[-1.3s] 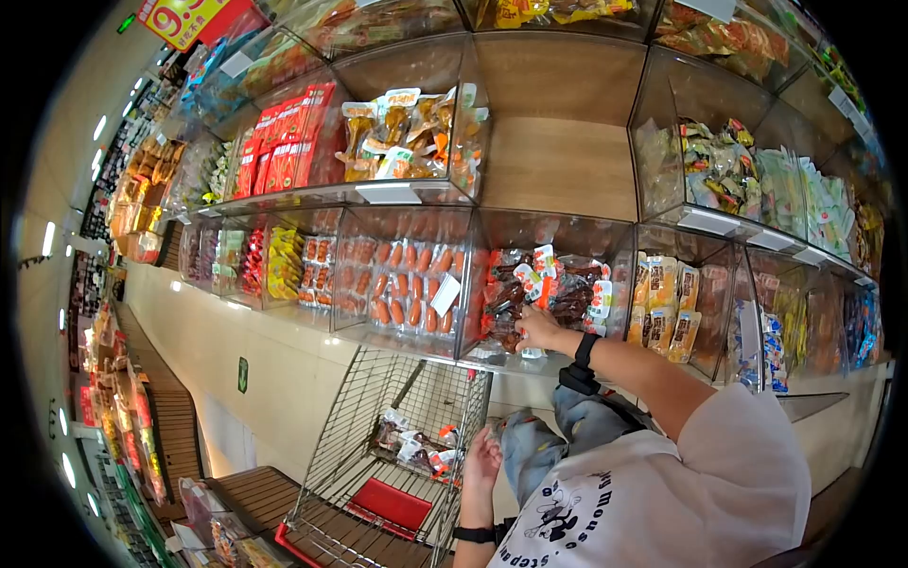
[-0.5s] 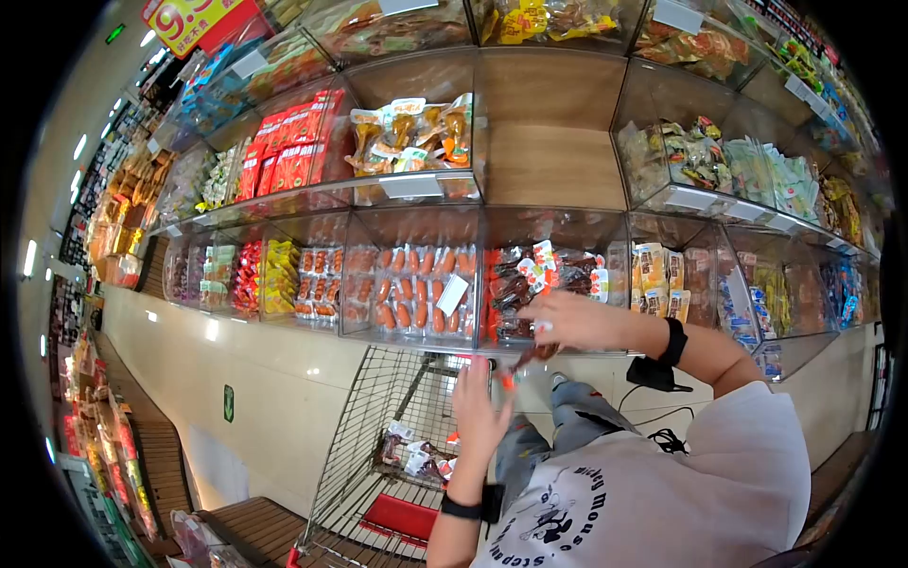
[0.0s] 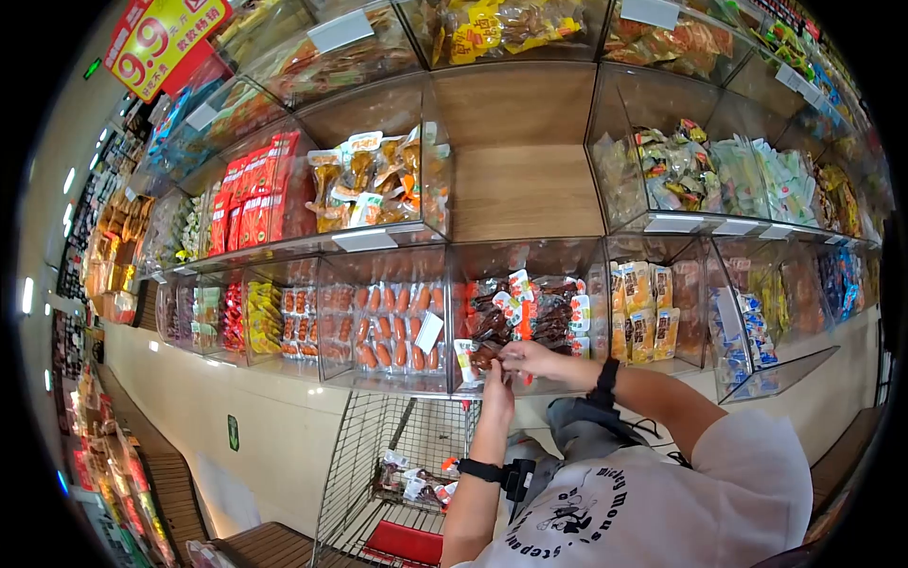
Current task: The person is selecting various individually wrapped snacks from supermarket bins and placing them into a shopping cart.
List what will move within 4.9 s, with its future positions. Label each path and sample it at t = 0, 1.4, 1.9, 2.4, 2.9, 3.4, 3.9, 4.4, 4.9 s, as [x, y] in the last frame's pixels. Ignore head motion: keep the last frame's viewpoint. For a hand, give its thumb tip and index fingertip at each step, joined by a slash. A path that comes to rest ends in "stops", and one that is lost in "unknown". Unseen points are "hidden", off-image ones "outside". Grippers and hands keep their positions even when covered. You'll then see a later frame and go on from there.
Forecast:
vacuum-packed dark meat snack: hidden hidden [378, 500] [412, 487] [400, 508] [388, 544] [488, 486] [531, 356] [535, 350]
left hand: [494, 361]/[499, 355] [413, 501]/[417, 491] [417, 557]/[407, 552] outside [430, 566]/[418, 560] [396, 530]/[378, 513] [497, 492]/[453, 459] [523, 363]/[532, 357] [536, 361]/[529, 364]
right hand: [503, 364]/[499, 359] [498, 357]/[498, 348] [409, 494]/[405, 488] [414, 478]/[411, 468] [405, 496]/[404, 491] [371, 524]/[344, 508] [532, 494]/[504, 510] [561, 350]/[560, 325] [562, 358]/[564, 350]

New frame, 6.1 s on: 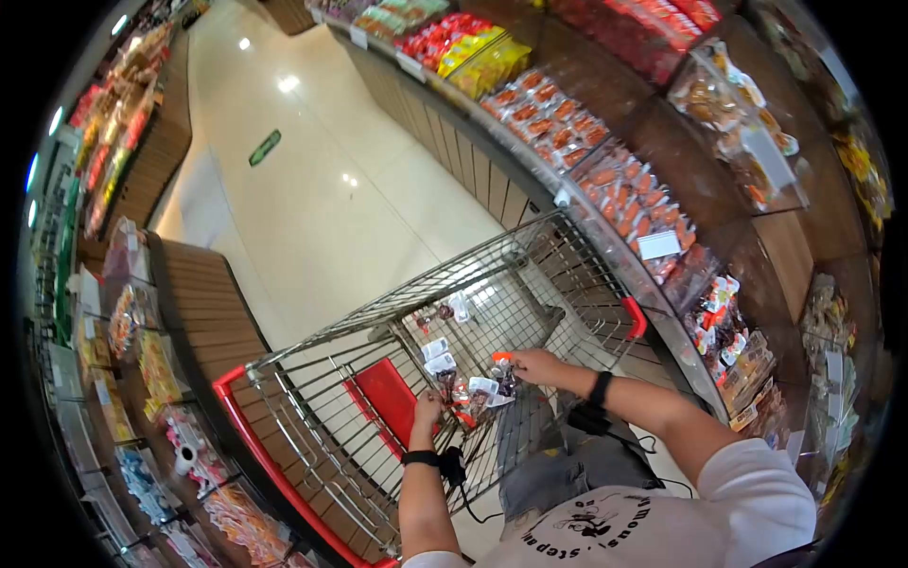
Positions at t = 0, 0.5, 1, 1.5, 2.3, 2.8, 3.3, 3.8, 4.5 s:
vacuum-packed dark meat snack: [504, 376] [495, 375] [510, 343] [768, 425] [764, 347] [731, 277] [719, 270] [732, 280] hidden
left hand: [440, 394]/[438, 393] [452, 397]/[450, 391] [495, 364]/[481, 356] [790, 423]/[786, 420] [765, 333]/[753, 320] [729, 252]/[731, 261] [711, 259]/[707, 255] [737, 306]/[727, 295] [562, 437]/[549, 418]
right hand: [516, 374]/[513, 363] [498, 359]/[507, 357] [554, 345]/[552, 341] [739, 481]/[731, 440] [769, 377]/[779, 352] [761, 304]/[762, 284] [738, 294]/[743, 275] [730, 297]/[734, 280] [717, 305]/[729, 282]

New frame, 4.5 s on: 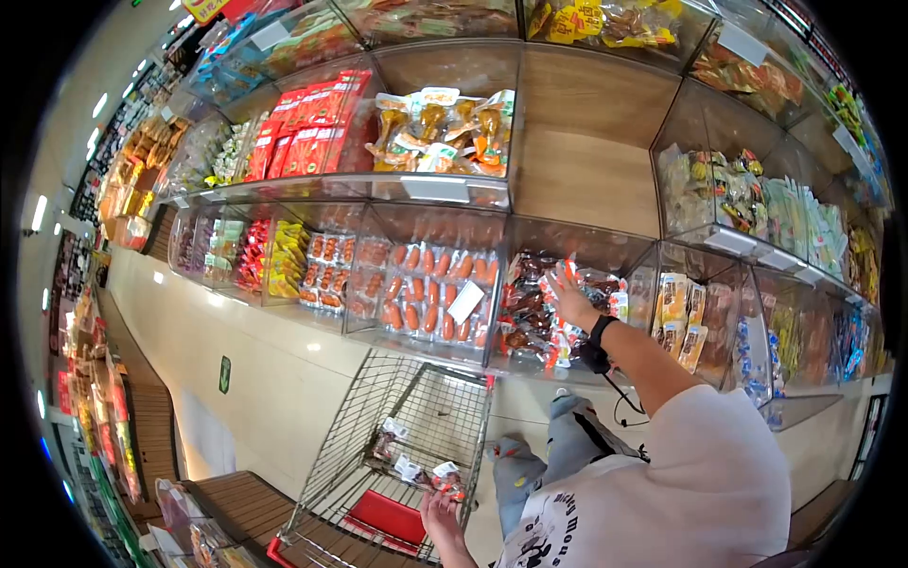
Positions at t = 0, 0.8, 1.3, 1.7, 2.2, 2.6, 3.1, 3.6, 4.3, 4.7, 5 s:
vacuum-packed dark meat snack: [420, 474] [420, 474] [418, 476] [391, 507] outside outside [471, 509] [616, 297] [602, 288] hidden hidden
left hand: [432, 503]/[425, 492] [389, 528]/[390, 520] [396, 539]/[399, 534] [367, 542]/[356, 536] outside outside [428, 538]/[434, 520] [451, 478]/[454, 469] [445, 441]/[450, 435] [393, 474]/[397, 472] [373, 462]/[367, 463]
right hand: [553, 301]/[549, 273] [417, 468]/[415, 460] [403, 469]/[406, 466] [363, 500]/[363, 497] outside outside [498, 516]/[498, 507] [612, 289]/[614, 288] [591, 284]/[591, 279] [434, 374]/[429, 368] [387, 436]/[389, 428]

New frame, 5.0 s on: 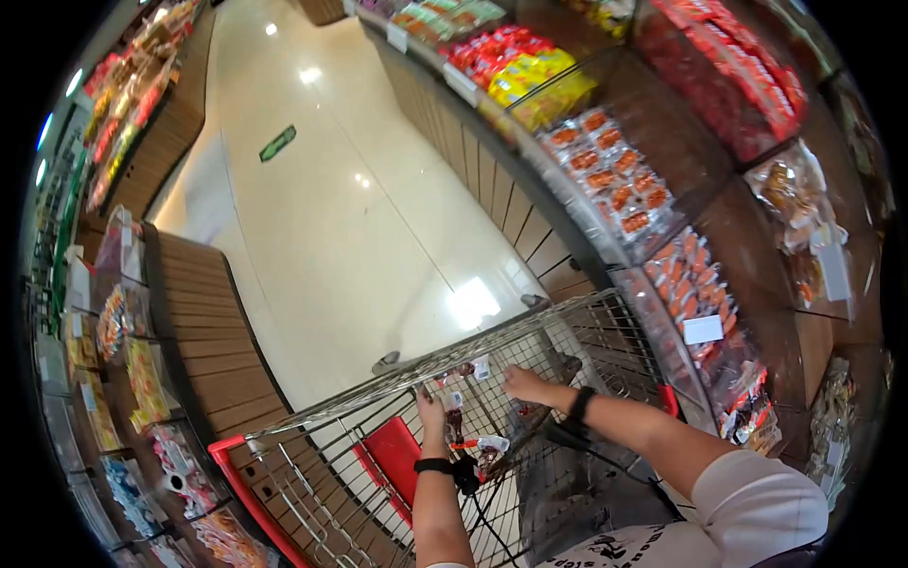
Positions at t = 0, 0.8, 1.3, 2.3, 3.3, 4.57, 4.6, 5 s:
vacuum-packed dark meat snack: [463, 371] [526, 410] [773, 466] [782, 412] [743, 389] hidden hidden hidden
left hand: [438, 393]/[425, 387] [527, 431]/[523, 433] [731, 493]/[720, 486] [771, 426]/[767, 402] [724, 381]/[733, 361] [457, 458]/[449, 450] [458, 458]/[450, 449] [473, 462]/[464, 450]
right hand: [502, 387]/[504, 377] [518, 395]/[517, 391] [800, 459]/[804, 429] [771, 437]/[767, 432] [752, 385]/[757, 382] [658, 454]/[659, 445] [626, 460]/[626, 449] [493, 442]/[501, 437]

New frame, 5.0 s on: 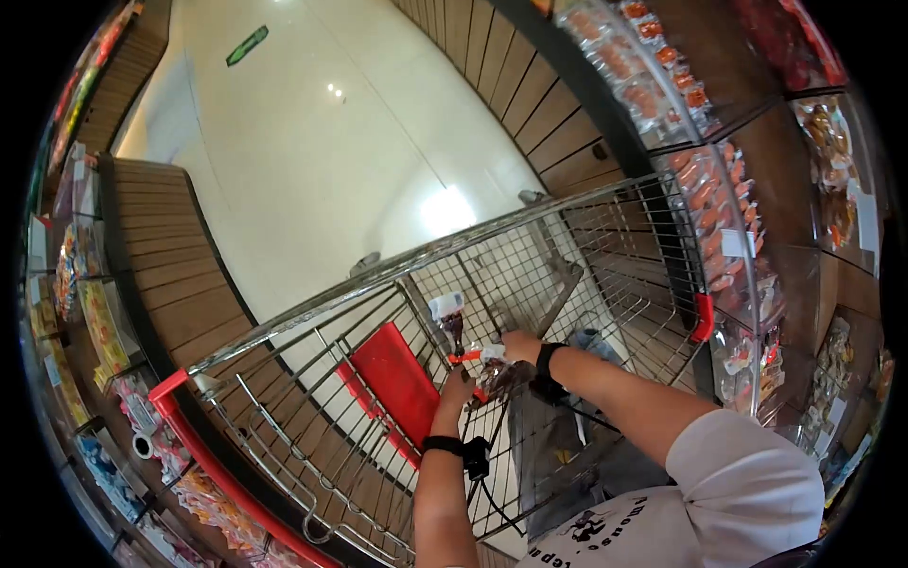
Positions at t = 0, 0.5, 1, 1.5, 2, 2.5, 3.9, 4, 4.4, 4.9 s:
vacuum-packed dark meat snack: [490, 369] [512, 362] [796, 482] [829, 397] [774, 352] [780, 357] hidden hidden hidden hidden
vacuum-packed dark meat snack: [453, 327] [453, 327] [453, 327] [453, 327] [453, 327] [453, 327] [449, 331] [461, 370] [739, 556] [801, 436]
left hand: [481, 379]/[468, 364] [515, 360]/[504, 347] [784, 462]/[773, 456] [840, 388]/[837, 390] [768, 361]/[780, 348] [782, 367]/[789, 352] [478, 469]/[463, 451] [459, 469]/[437, 450] [732, 564]/[733, 547] [799, 451]/[806, 447]
right hand: [503, 354]/[510, 348] [518, 332]/[518, 337] [848, 427]/[825, 450] [811, 415]/[816, 376] [765, 353]/[764, 349] [764, 364]/[769, 350] [454, 316]/[461, 314] [472, 339]/[479, 337] [790, 522]/[786, 517] [806, 427]/[793, 427]

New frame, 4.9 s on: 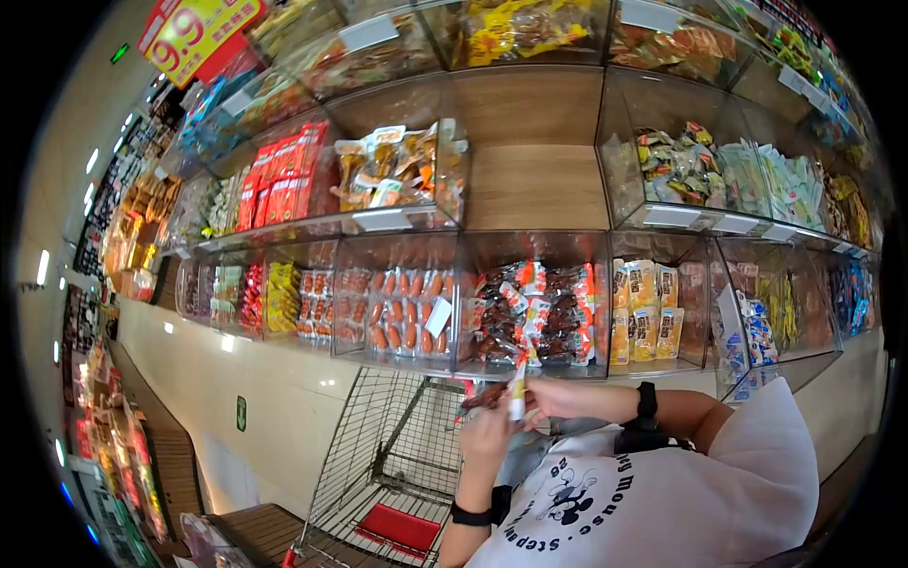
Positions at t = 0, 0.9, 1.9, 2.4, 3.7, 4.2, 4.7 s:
clear plastic snack bin: [533, 305] [533, 305] [531, 307] [529, 319] [540, 273] [539, 273] [545, 218]
vacuum-packed dark meat snack: [508, 398] [541, 328] hidden hidden hidden hidden hidden
left hand: [509, 413]/[504, 408] [437, 385]/[439, 376] [476, 387]/[479, 395] [490, 380]/[497, 385] [479, 365]/[498, 371] [479, 382]/[487, 390] [488, 293]/[505, 309]
right hand: [516, 381]/[505, 396] [528, 338]/[547, 325] [574, 247]/[572, 221] [560, 246]/[558, 238] [578, 160]/[582, 151] [589, 157]/[593, 149] [559, 100]/[564, 94]

